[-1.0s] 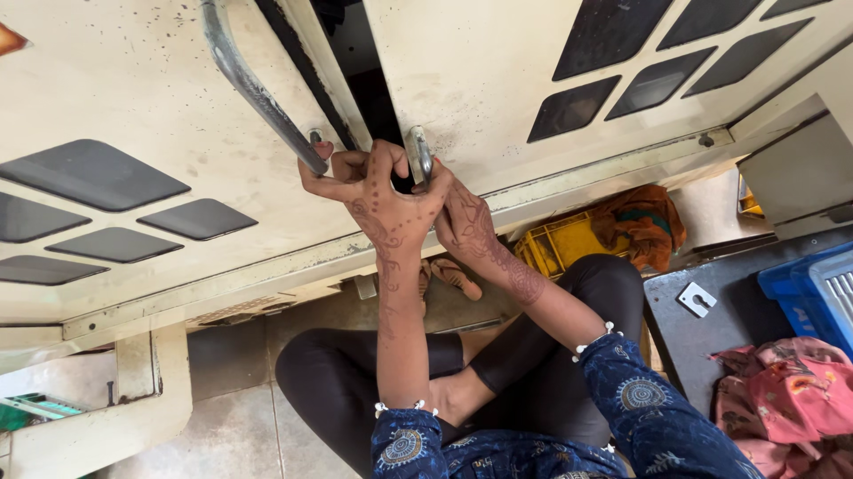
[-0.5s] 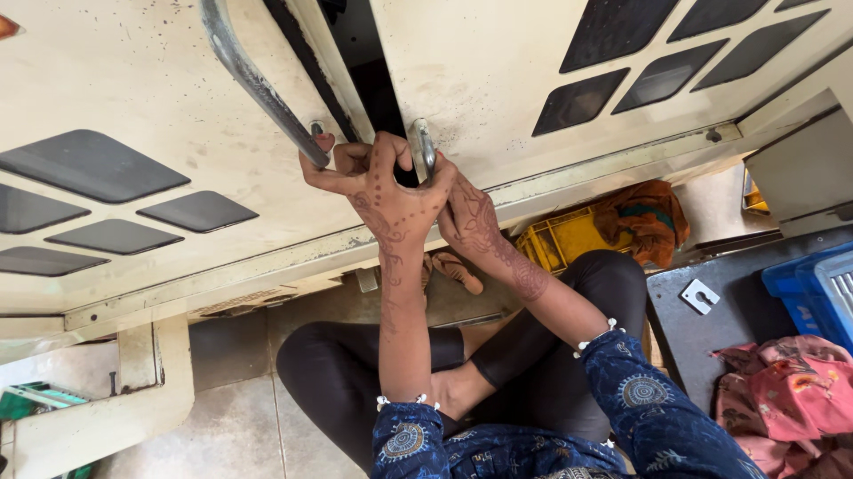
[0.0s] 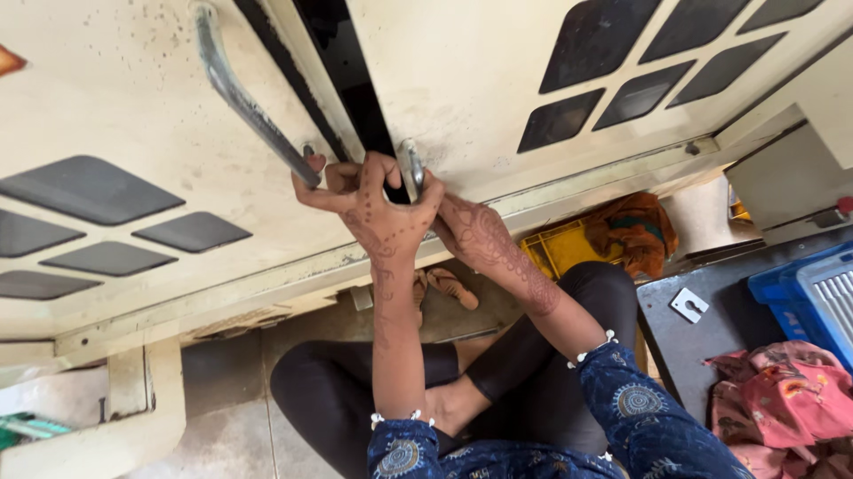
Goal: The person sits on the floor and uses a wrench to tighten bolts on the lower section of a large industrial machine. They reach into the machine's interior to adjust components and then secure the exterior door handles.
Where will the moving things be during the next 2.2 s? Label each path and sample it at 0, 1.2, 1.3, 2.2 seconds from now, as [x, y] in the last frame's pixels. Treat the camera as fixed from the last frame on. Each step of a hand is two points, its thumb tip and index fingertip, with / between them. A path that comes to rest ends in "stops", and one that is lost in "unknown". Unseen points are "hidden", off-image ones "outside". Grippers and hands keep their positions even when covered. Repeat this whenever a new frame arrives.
left hand: [422, 166]/[388, 169] [435, 172]/[405, 183] [436, 170]/[406, 182] [458, 169]/[411, 135]
right hand: [432, 223]/[429, 196] [432, 224]/[422, 207] [429, 221]/[419, 204] [439, 182]/[436, 163]

